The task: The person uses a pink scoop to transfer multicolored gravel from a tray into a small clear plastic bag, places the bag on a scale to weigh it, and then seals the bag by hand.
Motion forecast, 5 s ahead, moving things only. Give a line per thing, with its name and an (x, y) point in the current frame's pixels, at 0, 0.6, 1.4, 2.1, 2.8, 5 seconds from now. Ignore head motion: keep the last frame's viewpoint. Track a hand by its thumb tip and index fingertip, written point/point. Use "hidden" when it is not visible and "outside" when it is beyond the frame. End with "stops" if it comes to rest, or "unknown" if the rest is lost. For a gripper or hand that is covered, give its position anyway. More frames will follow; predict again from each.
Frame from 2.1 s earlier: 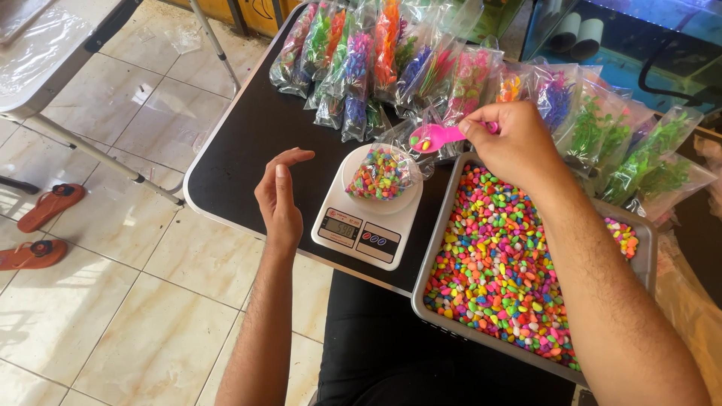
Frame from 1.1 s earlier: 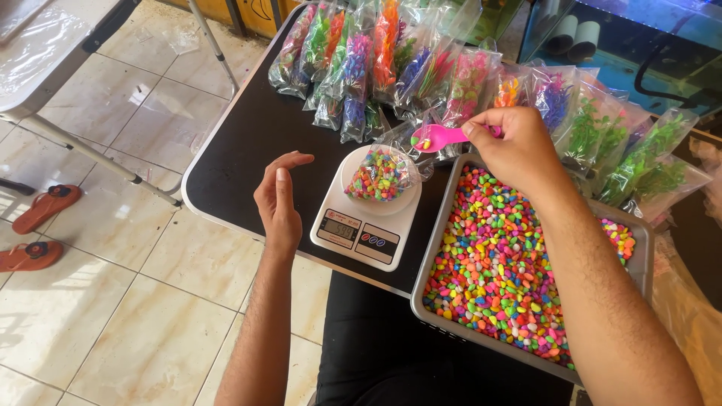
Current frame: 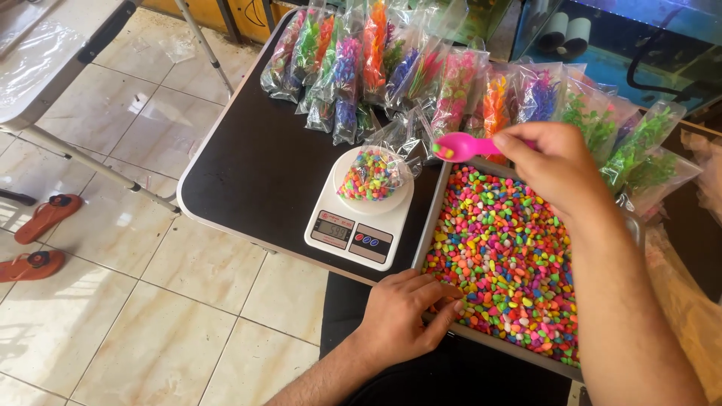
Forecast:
pink plastic scoop: (477, 147) (432, 140) (461, 146) (467, 154) (516, 161) (584, 266)
left hand: (462, 303)/(461, 297) (459, 307)/(456, 298) (459, 309)/(456, 298) (461, 306)/(458, 300) (460, 308)/(457, 301) (458, 284)/(455, 287)
right hand: (497, 141)/(487, 141) (451, 130)/(444, 138) (481, 138)/(473, 144) (487, 147)/(479, 151) (542, 160)/(529, 166) unknown

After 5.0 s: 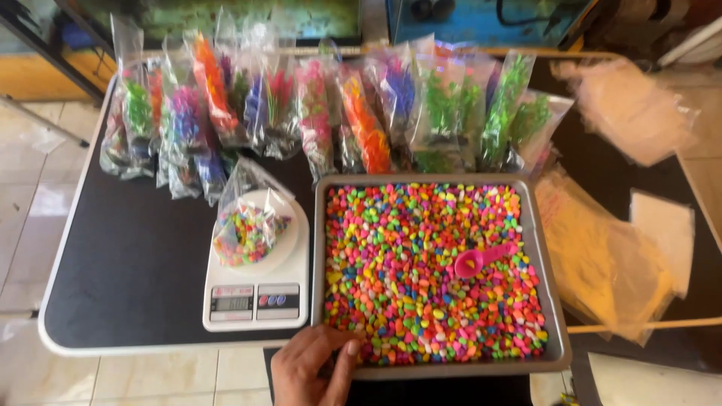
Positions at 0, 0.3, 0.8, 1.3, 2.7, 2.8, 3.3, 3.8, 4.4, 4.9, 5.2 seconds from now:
small clear plastic bag of multicolored gravel: (249, 224) (249, 224) (253, 236) (255, 230) (426, 242) (425, 243) (422, 246) (421, 243) stops
left hand: (355, 347)/(356, 347) (314, 336)/(328, 336) (234, 259)/(209, 238) (213, 243)/(211, 248) (412, 273)/(397, 237) (406, 258)/(401, 249) (397, 242)/(397, 234) (419, 286)/(402, 210) (392, 237)/(406, 236) (384, 244)/(386, 223) (377, 259)/(371, 215)

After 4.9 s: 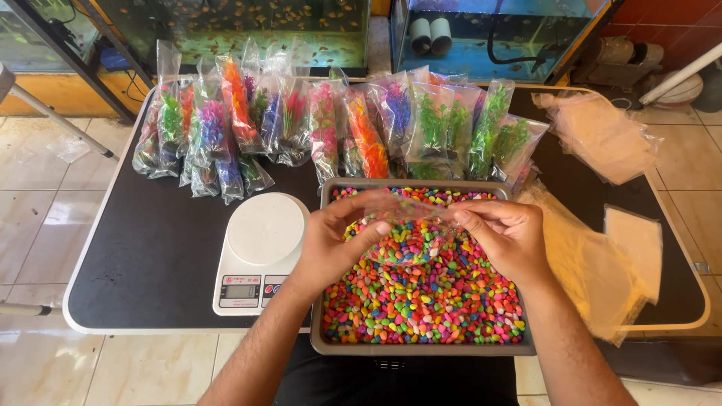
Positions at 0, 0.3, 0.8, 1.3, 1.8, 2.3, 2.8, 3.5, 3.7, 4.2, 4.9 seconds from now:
left hand: (381, 218)/(383, 201) (374, 230)/(371, 196) (380, 235)/(375, 227) (370, 226)/(366, 225) (382, 251)/(391, 233) (388, 231)/(386, 222) (392, 231)/(388, 205) (380, 212)/(390, 208) (386, 212)/(394, 205) (390, 210)/(397, 198) (387, 205)/(393, 211)
right hand: (455, 214)/(450, 208) (456, 223)/(448, 207) (451, 228)/(454, 222) (471, 224)/(471, 216) (442, 249)/(431, 233) (435, 231)/(436, 224) (449, 224)/(448, 222) (471, 217)/(463, 209) (455, 223)/(451, 215) (460, 210)/(458, 204) (461, 207)/(454, 223)

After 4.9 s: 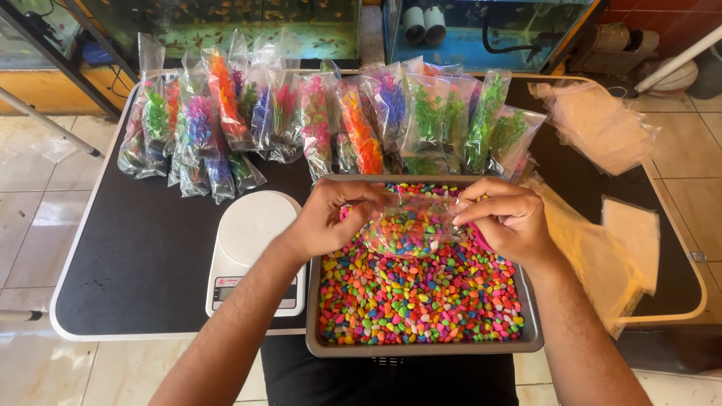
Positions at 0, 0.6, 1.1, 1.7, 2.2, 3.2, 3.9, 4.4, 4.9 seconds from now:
small clear plastic bag of multicolored gravel: (408, 227) (410, 228) (407, 228) (414, 228) (406, 235) (362, 229) (245, 224) (236, 224) (238, 223)
left hand: (384, 204)/(390, 210) (397, 212)/(403, 199) (387, 213)/(401, 202) (391, 220)/(386, 223) (398, 220)/(398, 215) (321, 215)/(334, 209) (209, 231)/(210, 220) (201, 232)/(198, 209) (212, 233)/(203, 209)
right hand: (460, 205)/(453, 221) (445, 229)/(439, 199) (451, 216)/(443, 204) (457, 219)/(444, 227) (430, 222)/(425, 212) (406, 204)/(402, 202) (263, 200)/(265, 200) (262, 202)/(252, 186) (267, 198)/(254, 185)

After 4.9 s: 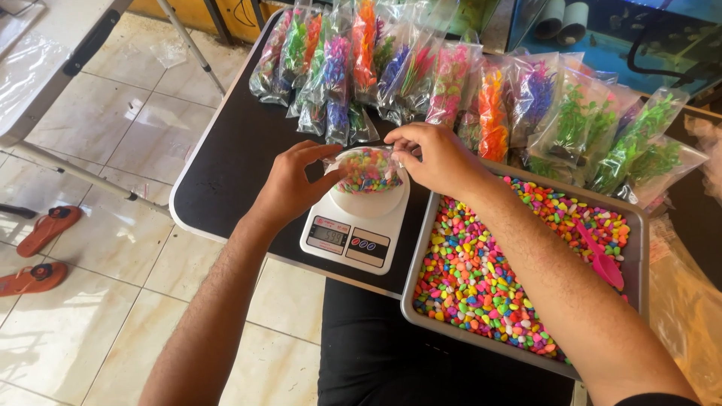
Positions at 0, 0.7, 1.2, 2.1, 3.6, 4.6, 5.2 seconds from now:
small clear plastic bag of multicolored gravel: (365, 170) (366, 170) (368, 180) (369, 192) (369, 194) (367, 163) (374, 172)
left hand: (343, 172)/(340, 146) (343, 171)/(341, 150) (347, 174)/(350, 167) (340, 184)/(337, 146) (339, 190)/(340, 176) (340, 156)/(343, 144) (324, 176)/(317, 147)
right hand: (397, 154)/(389, 138) (397, 155)/(390, 142) (400, 165)/(399, 165) (397, 164)/(397, 158) (404, 184)/(401, 172) (407, 151)/(403, 146) (410, 156)/(402, 148)

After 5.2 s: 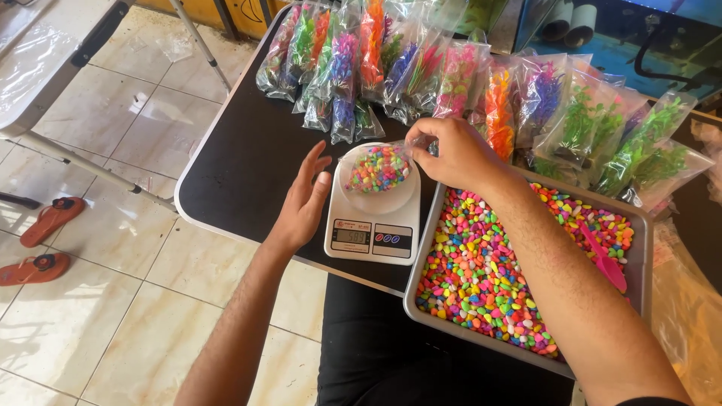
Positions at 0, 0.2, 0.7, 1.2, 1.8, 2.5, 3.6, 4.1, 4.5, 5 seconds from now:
small clear plastic bag of multicolored gravel: (378, 168) (379, 165) (377, 165) (375, 162) (375, 160) (377, 160) (377, 159) (378, 159) (375, 157) (374, 153)
left hand: (328, 170)/(322, 143) (360, 177)/(329, 131) (324, 225)/(320, 198) (311, 205)/(313, 190) (305, 188)/(307, 170) (310, 184)/(310, 164) (334, 169)/(323, 136) (341, 175)/(315, 136) (326, 139)/(292, 96) (349, 100)/(346, 103)
right hand: (415, 153)/(407, 146) (413, 153)/(405, 142) (415, 154)/(406, 146) (411, 154)/(403, 138) (409, 156)/(399, 128) (411, 156)/(403, 129) (410, 156)/(405, 128) (415, 155)/(405, 121) (422, 113)/(416, 97) (394, 165)/(378, 143)

